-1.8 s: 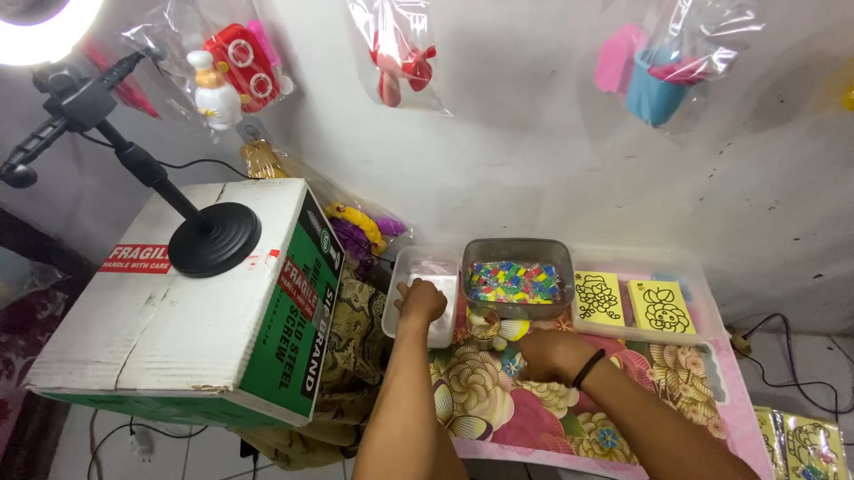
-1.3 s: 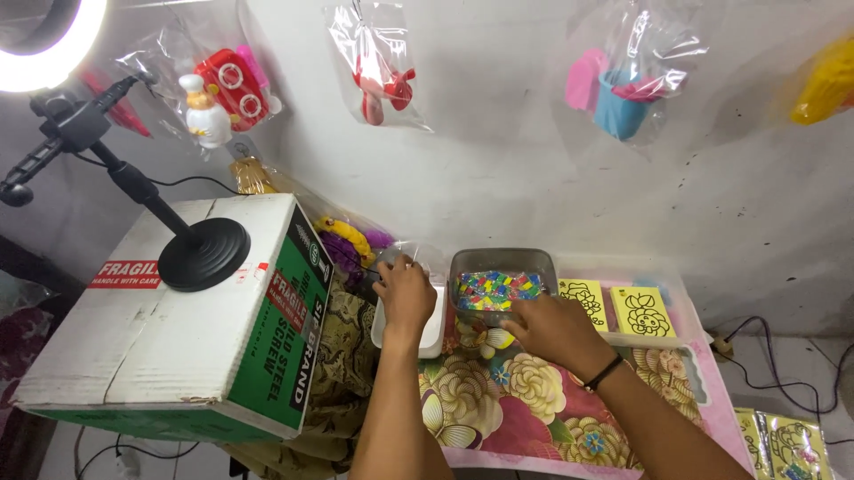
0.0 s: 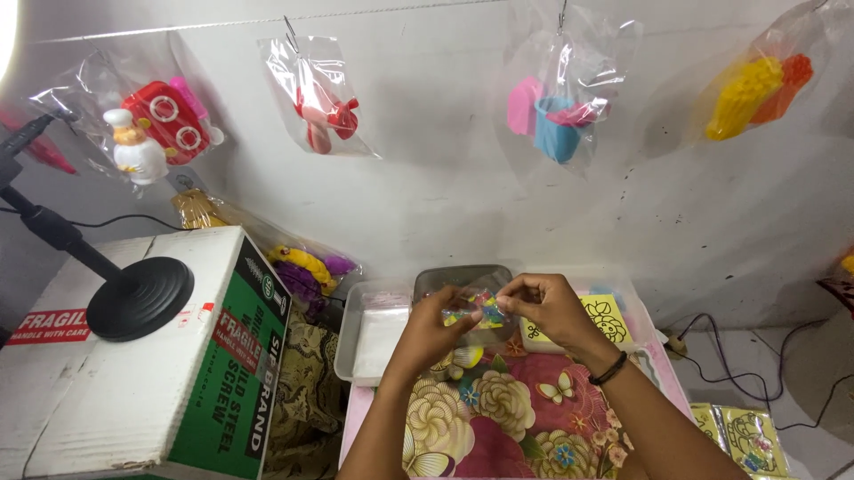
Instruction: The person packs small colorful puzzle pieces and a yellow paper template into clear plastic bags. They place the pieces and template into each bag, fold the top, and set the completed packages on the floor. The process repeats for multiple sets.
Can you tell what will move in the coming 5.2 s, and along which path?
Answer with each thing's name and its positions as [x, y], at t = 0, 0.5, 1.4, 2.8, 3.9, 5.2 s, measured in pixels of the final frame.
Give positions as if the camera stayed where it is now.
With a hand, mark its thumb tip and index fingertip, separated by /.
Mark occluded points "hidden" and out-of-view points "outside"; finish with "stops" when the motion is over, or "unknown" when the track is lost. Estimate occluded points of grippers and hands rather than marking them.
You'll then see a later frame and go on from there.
clear plastic bag: [480, 309] [475, 308] [477, 315] [477, 322] [469, 325] [435, 299]
left hand: [480, 321]/[471, 299] [463, 318]/[455, 323] [466, 326]/[463, 326] [465, 327]/[466, 325] [463, 327]/[460, 322] [420, 304]/[414, 301]
right hand: [504, 304]/[498, 298] [502, 291]/[505, 293] [492, 315]/[484, 332] [507, 296]/[477, 308] [509, 297]/[488, 337] [546, 324]/[567, 320]

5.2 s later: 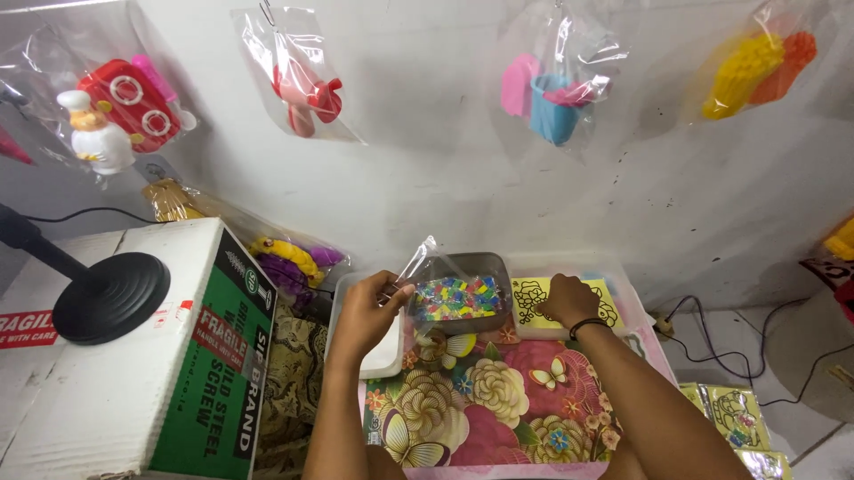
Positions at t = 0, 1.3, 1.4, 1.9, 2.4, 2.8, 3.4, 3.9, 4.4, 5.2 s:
clear plastic bag: [427, 287] [435, 304] [438, 304] [442, 311] [440, 316] [438, 315] [456, 328] [457, 316] stops
yellow flower template card: [536, 301] [531, 255] [528, 259] [520, 271] [513, 284] [511, 288] [496, 309] [479, 283] [469, 299] [455, 320]
left hand: [411, 292]/[405, 289] [424, 306]/[418, 305] [426, 307]/[419, 305] [434, 311]/[425, 305] [435, 312]/[427, 309] [434, 311]/[427, 307] [451, 321]/[449, 314] [443, 306]/[442, 301] [445, 311]/[444, 304] [449, 311]/[447, 306]
right hand: [536, 308]/[557, 303] [559, 256]/[556, 239] [553, 255]/[552, 236] [544, 253]/[542, 229] [535, 265]/[532, 234] [532, 268]/[529, 235] [510, 285]/[504, 250] [520, 273]/[516, 248] [512, 283]/[502, 272] [499, 298]/[490, 297]

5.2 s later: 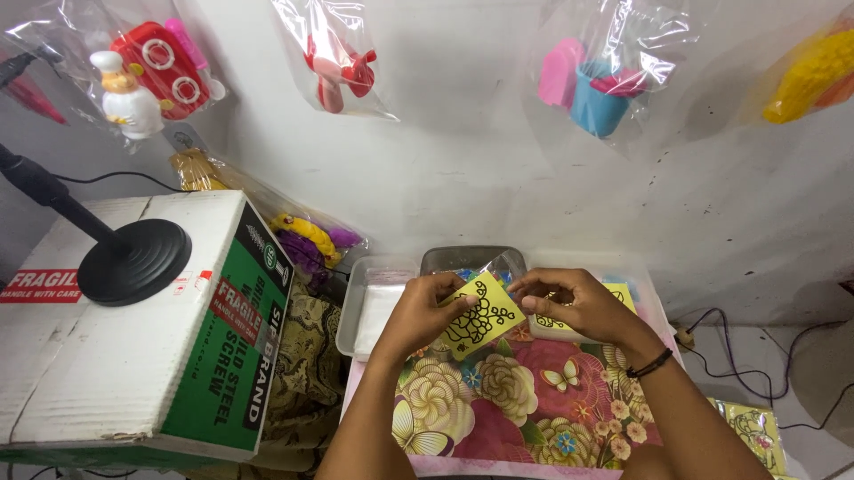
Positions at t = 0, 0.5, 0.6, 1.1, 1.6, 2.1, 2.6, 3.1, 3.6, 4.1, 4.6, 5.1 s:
clear plastic bag: [483, 309] [484, 317] [484, 317] [481, 316] [475, 314] [432, 275] [436, 270] [439, 274] [440, 274] [440, 277] [443, 279] [447, 282]
yellow flower template card: [478, 315] [478, 325] [476, 328] [476, 325] [468, 325] [430, 283] [434, 281] [437, 286] [438, 286] [438, 288] [439, 290] [442, 294]
bunch of small colorful pieces: hidden hidden hidden hidden hidden hidden hidden hidden hidden hidden [515, 362] [509, 343]
left hand: [473, 305]/[470, 300] [481, 313]/[478, 307] [484, 313]/[481, 305] [481, 316]/[480, 291] [469, 318]/[470, 287] [429, 284]/[422, 254] [432, 280]/[426, 253] [435, 284]/[430, 256] [436, 284]/[431, 260] [435, 286]/[431, 261] [440, 288]/[432, 265] [441, 293]/[434, 271]
right hand: [525, 296]/[515, 294] [520, 306]/[503, 292] [518, 310]/[500, 296] [523, 306]/[505, 292] [517, 285]/[516, 296] [507, 289]/[500, 282] [479, 319]/[464, 300] [483, 325]/[468, 313] [483, 318]/[471, 305] [484, 315]/[480, 307] [519, 350]/[519, 345] [523, 353]/[518, 346]

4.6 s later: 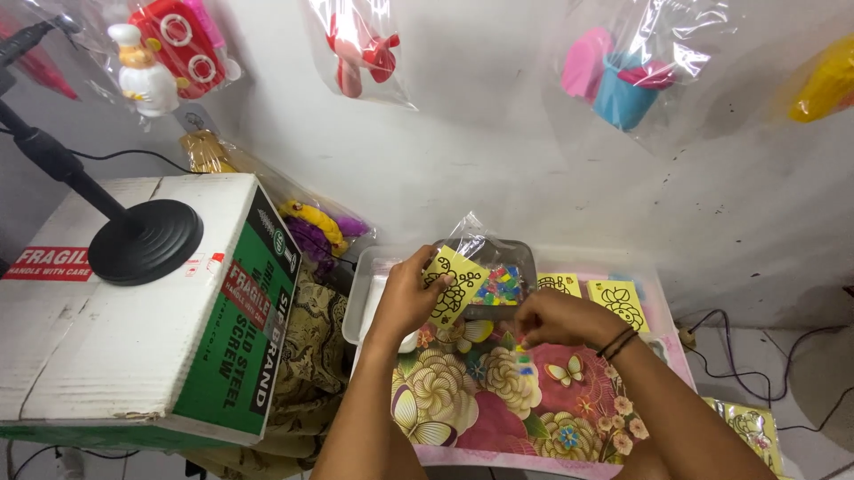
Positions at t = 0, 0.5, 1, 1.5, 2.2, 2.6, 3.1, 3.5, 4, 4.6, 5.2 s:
clear plastic bag: [455, 273] [459, 276] [465, 288] [477, 300] [483, 315] [484, 315] [487, 314] [491, 313] stops
yellow flower template card: [451, 284] [454, 288] [457, 299] [468, 311] [476, 324] [477, 324] [481, 322] [484, 319] [487, 323] [485, 319] [484, 316]
bunch of small colorful pieces: [523, 359] [517, 340] [515, 279] [515, 273] [500, 291] [499, 293] [489, 298] [490, 295] [496, 293] [499, 284] [498, 286]
left hand: [452, 282]/[444, 258] [453, 287]/[446, 265] [456, 301]/[454, 270] [463, 314]/[467, 278] [472, 326]/[480, 294] [474, 321]/[480, 289] [478, 320]/[484, 288] [481, 316]/[489, 274] [478, 313]/[490, 270] stops
right hand: [528, 347]/[527, 342] [531, 350]/[526, 343] [541, 274]/[532, 265] [542, 261]/[536, 255] [521, 293]/[523, 285] [516, 288]/[515, 285] [512, 296]/[515, 296] [517, 294]/[520, 295] [525, 281]/[525, 282] [525, 289]/[522, 286] [523, 289]/[519, 285]

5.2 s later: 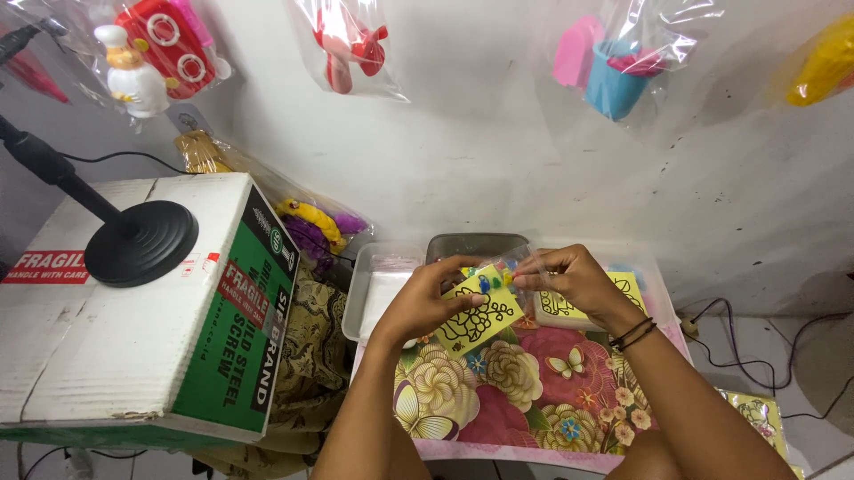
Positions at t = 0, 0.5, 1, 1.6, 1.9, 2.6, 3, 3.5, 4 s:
clear plastic bag: [487, 303] [487, 309] [489, 314] [498, 306] [505, 283] [515, 289] [513, 296] [508, 291] [440, 227]
yellow flower template card: [479, 311] [479, 319] [481, 323] [486, 314] [492, 284] [502, 289] [499, 297] [493, 291] [430, 236]
bunch of small colorful pieces: [492, 280] [494, 287] [486, 296] [493, 285] [501, 271] [496, 267] [489, 274] [478, 268] [399, 228]
left hand: [477, 303]/[482, 262] [480, 312]/[485, 273] [482, 317]/[489, 278] [490, 301]/[488, 258] [467, 271]/[463, 253] [481, 278]/[483, 274] [482, 284]/[483, 282] [474, 276]/[478, 275] [404, 230]/[406, 232]
right hand: [518, 283]/[514, 279] [517, 288]/[514, 285] [508, 298]/[510, 298] [509, 287]/[501, 253] [523, 271]/[521, 242] [509, 270]/[518, 266] [509, 281]/[514, 272] [504, 273]/[516, 278] [494, 312]/[488, 295]

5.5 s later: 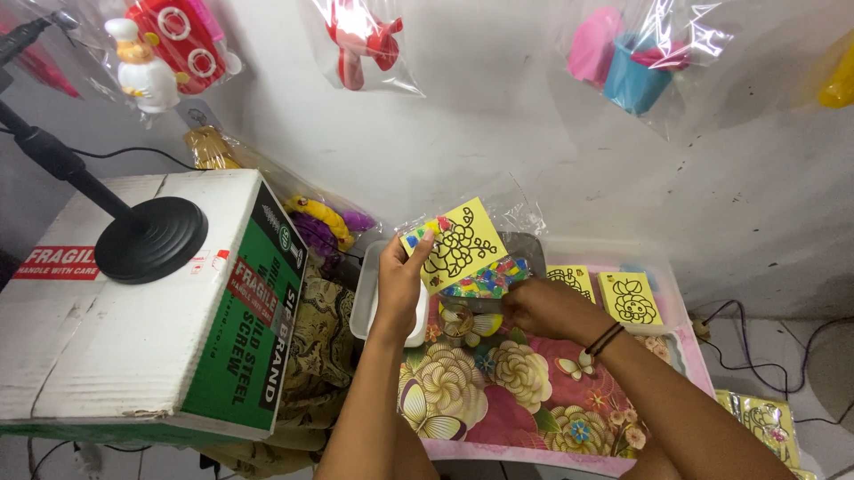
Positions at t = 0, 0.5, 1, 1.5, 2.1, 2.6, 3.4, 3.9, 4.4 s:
clear plastic bag: [468, 237] [469, 239] [472, 239] [474, 249] [516, 280] [522, 283] [519, 284] [504, 261] [521, 254]
yellow flower template card: [455, 245] [456, 245] [459, 245] [462, 253] [505, 282] [508, 284] [505, 285] [493, 265] [511, 262]
bunch of small colorful pieces: [426, 233] [428, 233] [429, 234] [435, 237] [482, 258] [487, 261] [486, 259] [467, 249] [482, 261]
left hand: [429, 234]/[434, 238] [429, 237]/[433, 239] [433, 236]/[436, 239] [434, 239]/[439, 242] [481, 261]/[481, 262] [509, 297]/[493, 271] [505, 296]/[491, 268] [496, 275]/[479, 256] [516, 264]/[497, 258]
right hand: [518, 319]/[511, 319] [508, 342]/[507, 336] [502, 340]/[510, 332] [595, 239]/[596, 229] [544, 283]/[541, 270] [535, 289]/[532, 280] [540, 296]/[536, 285] [594, 230]/[574, 236] [546, 256]/[608, 185]

